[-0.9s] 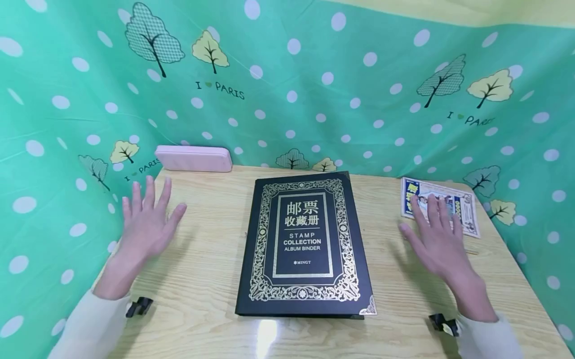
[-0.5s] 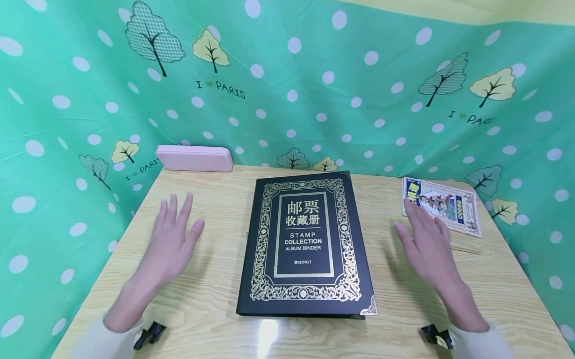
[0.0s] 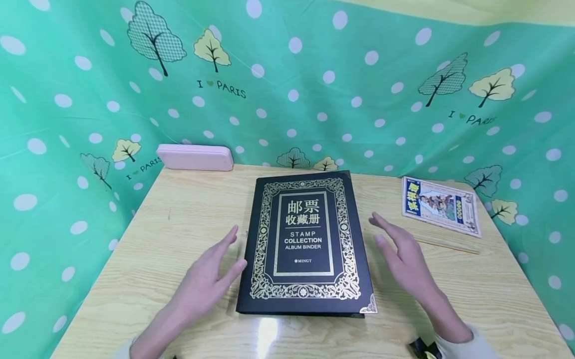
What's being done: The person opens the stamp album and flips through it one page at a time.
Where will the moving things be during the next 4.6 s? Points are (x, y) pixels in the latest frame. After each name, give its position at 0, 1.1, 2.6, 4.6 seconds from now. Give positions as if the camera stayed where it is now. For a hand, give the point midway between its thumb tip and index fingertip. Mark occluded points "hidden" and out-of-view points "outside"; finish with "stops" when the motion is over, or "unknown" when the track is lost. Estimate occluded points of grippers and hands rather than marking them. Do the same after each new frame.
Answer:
black stamp album binder: (304, 241) (305, 240) (293, 233) (233, 241)
left hand: (235, 243) (266, 276) (322, 286) unknown
right hand: (374, 224) (364, 226) (359, 232) (321, 275)

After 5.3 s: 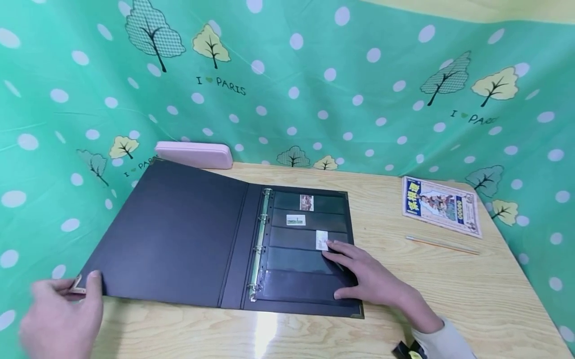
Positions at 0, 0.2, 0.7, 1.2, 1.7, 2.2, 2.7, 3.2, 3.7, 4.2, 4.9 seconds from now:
left hand: (76, 282) (87, 291) (120, 294) (168, 269) (239, 257) stops
right hand: (325, 276) (328, 277) (329, 277) (328, 276) (328, 276) (333, 249) (336, 222) (333, 226) (334, 223) (351, 205) (341, 217)

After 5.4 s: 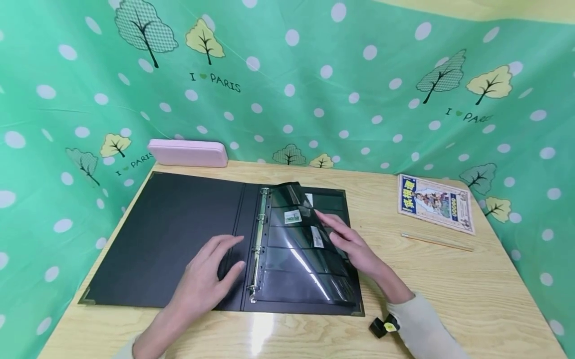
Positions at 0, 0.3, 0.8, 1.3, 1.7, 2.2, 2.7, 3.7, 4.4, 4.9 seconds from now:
stamp page with brown and white stamps: (300, 241) (297, 238) (290, 240) (286, 242) (275, 243) (257, 237) (227, 234) (202, 234) (207, 241) (214, 242)
left hand: (239, 253) (271, 269) (277, 244) (273, 243) (253, 240) (225, 229) (187, 218) (152, 206) (157, 230) (168, 237)
right hand: (320, 221) (317, 225) (292, 244) (295, 244) (316, 223) (324, 222) (326, 227) stops

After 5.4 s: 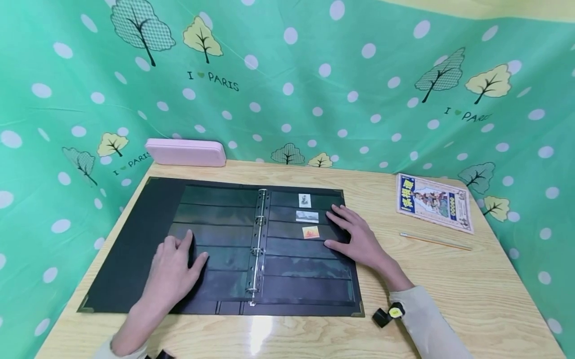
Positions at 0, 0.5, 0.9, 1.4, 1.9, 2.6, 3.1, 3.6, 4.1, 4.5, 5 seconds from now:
left hand: (190, 244) (197, 242) (198, 242) (198, 242) (198, 242) (198, 243) (198, 242) (198, 243) (197, 243) (200, 240) (241, 249)
right hand: (324, 229) (326, 226) (328, 224) (327, 225) (326, 225) (326, 225) (329, 222) (339, 213) (347, 205) (348, 200) (356, 202)

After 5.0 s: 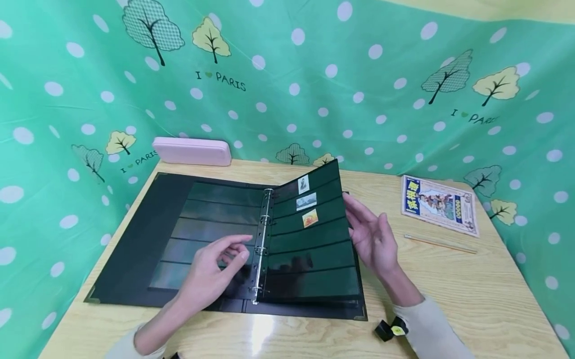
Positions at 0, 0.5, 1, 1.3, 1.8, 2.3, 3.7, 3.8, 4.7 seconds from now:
stamp page with gray and orange stamps: (308, 237) (305, 239) (303, 243) (301, 243) (297, 242) (278, 236) (227, 228) (224, 228) (209, 240)
left hand: (246, 247) (278, 250) (305, 249) (308, 247) (290, 242) (260, 233) (186, 209) (181, 207) (158, 239)
right hand: (361, 203) (344, 214) (322, 223) (324, 226) (335, 215) (335, 214) (332, 228) stops

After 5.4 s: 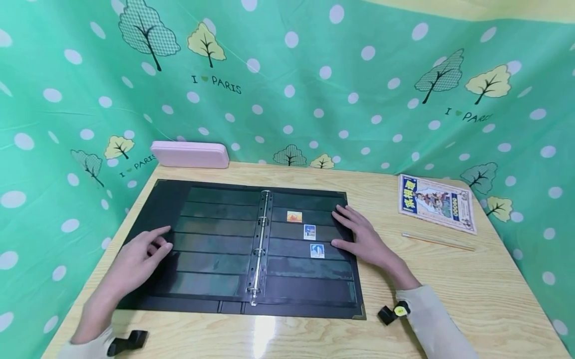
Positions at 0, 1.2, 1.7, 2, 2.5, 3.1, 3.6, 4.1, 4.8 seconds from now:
stamp page with orange and blue stamps: (307, 247) (307, 247) (307, 246) (307, 247) (307, 244) (308, 240) (305, 234) (298, 228) (275, 229)
left hand: (166, 237) (203, 252) (202, 252) (202, 252) (203, 251) (204, 248) (222, 238) (277, 227) (261, 222)
right hand: (330, 227) (333, 222) (333, 223) (333, 225) (334, 221) (347, 203) (349, 200) (341, 210) (320, 227)

